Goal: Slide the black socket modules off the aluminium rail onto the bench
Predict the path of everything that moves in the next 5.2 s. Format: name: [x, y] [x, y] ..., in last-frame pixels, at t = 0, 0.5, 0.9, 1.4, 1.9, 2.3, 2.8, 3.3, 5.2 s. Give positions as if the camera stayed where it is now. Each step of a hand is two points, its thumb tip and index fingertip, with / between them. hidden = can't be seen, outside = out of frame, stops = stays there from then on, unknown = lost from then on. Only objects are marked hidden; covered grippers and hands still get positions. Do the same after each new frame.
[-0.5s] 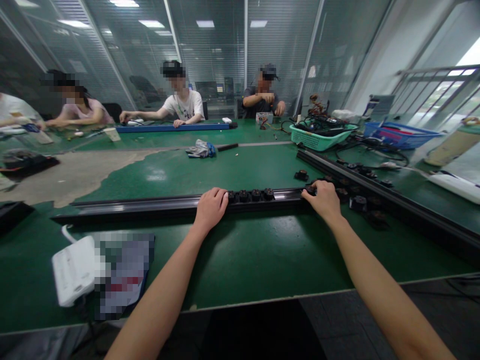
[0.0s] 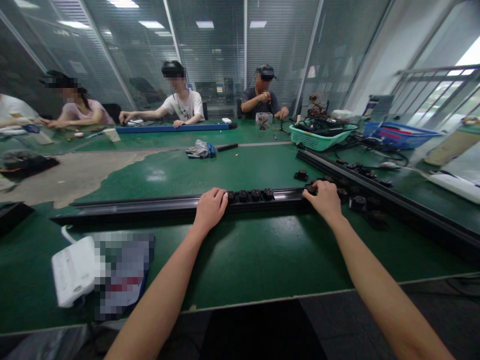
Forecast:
black socket module: [313, 190] [313, 190] [313, 190] [315, 189] [317, 189] [319, 189] [323, 189] [325, 188] [364, 202]
right hand: [306, 191]/[311, 190] [304, 191]/[310, 189] [305, 191]/[310, 189] [307, 191]/[312, 189] [308, 191]/[314, 189] [310, 191]/[317, 189] [314, 190]/[321, 188] [317, 190]/[324, 188] [353, 198]/[361, 194]

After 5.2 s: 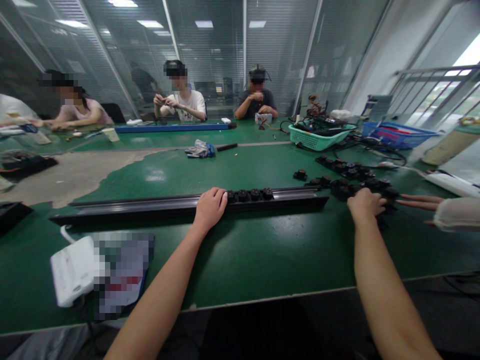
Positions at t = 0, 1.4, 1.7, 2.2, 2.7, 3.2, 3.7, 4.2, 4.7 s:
black socket module: [267, 194] [268, 193] [268, 193] [272, 194] [273, 194] [275, 194] stops
right hand: [352, 197]/[359, 193] [268, 196]/[262, 188] [269, 196]/[263, 188] [270, 196]/[265, 188] [271, 196]/[266, 188] [272, 196]/[267, 187] stops

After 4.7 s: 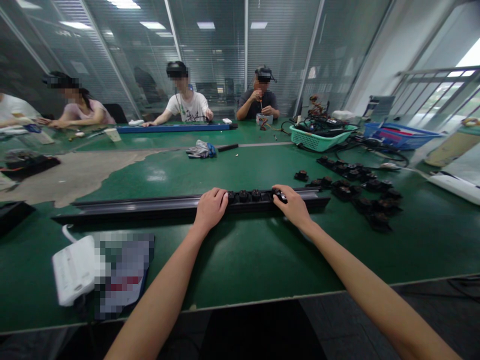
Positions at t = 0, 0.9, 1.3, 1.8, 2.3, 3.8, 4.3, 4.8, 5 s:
right hand: [276, 197]/[271, 188] [277, 197]/[275, 185] [276, 196]/[277, 186] [275, 195]/[277, 188] [276, 195]/[277, 189] [280, 195]/[280, 190] stops

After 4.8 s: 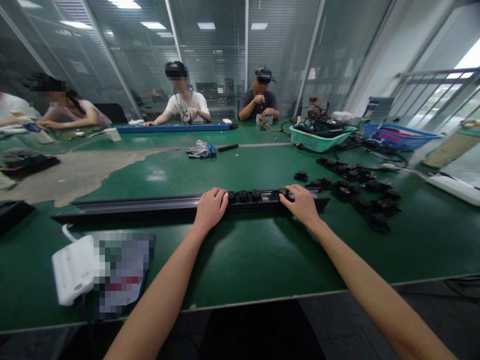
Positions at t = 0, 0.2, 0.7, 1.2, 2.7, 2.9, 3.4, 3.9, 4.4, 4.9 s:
black socket module: [287, 194] [287, 194] [288, 194] [290, 194] [293, 193] [294, 193] [297, 192] [298, 192] [301, 192] [302, 192]
right hand: [281, 194]/[282, 190] [281, 195]/[282, 190] [282, 195]/[284, 189] [284, 194]/[285, 190] [287, 191]/[289, 190] [287, 192]/[290, 190] [291, 193]/[293, 189] [291, 192]/[294, 189] [295, 192]/[297, 190] [296, 192]/[298, 190]

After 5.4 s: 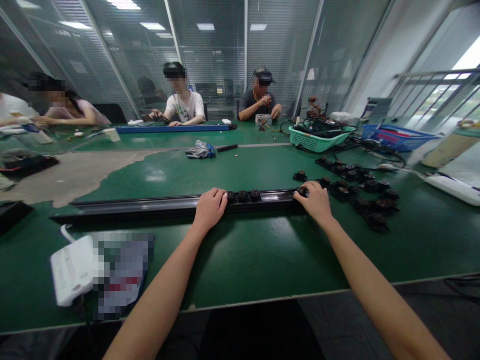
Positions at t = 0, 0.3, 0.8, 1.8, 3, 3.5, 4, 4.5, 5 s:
black socket module: [303, 192] [305, 191] [308, 191] [313, 190] [323, 189] [329, 189] [347, 196] stops
right hand: [297, 192]/[299, 190] [298, 192]/[301, 190] [301, 192]/[303, 191] [306, 192]/[307, 190] [315, 191]/[317, 189] [321, 190]/[323, 190] [342, 195]/[342, 191] [315, 184]/[312, 175] [257, 210]/[250, 190]

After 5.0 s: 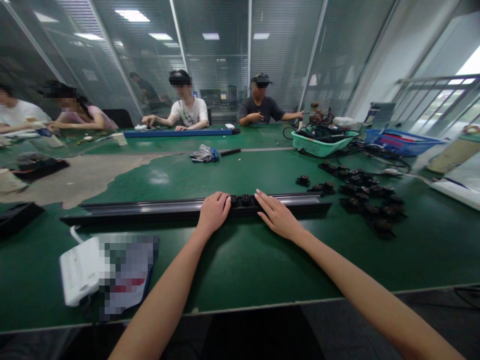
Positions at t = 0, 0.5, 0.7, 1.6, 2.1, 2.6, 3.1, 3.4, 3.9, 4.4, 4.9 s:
black socket module: [258, 200] [258, 200] [258, 200] [259, 201] [260, 200] [261, 200] [265, 199] [266, 199] [268, 199] [270, 199] [272, 199]
right hand: [260, 214]/[254, 194] [261, 212]/[253, 193] [261, 211]/[253, 194] [267, 208]/[254, 195] [260, 214]/[252, 200] [261, 211]/[252, 200] [264, 209]/[256, 199] [265, 209]/[256, 199] [268, 207]/[259, 200] [272, 205]/[262, 199] [273, 204]/[265, 199]

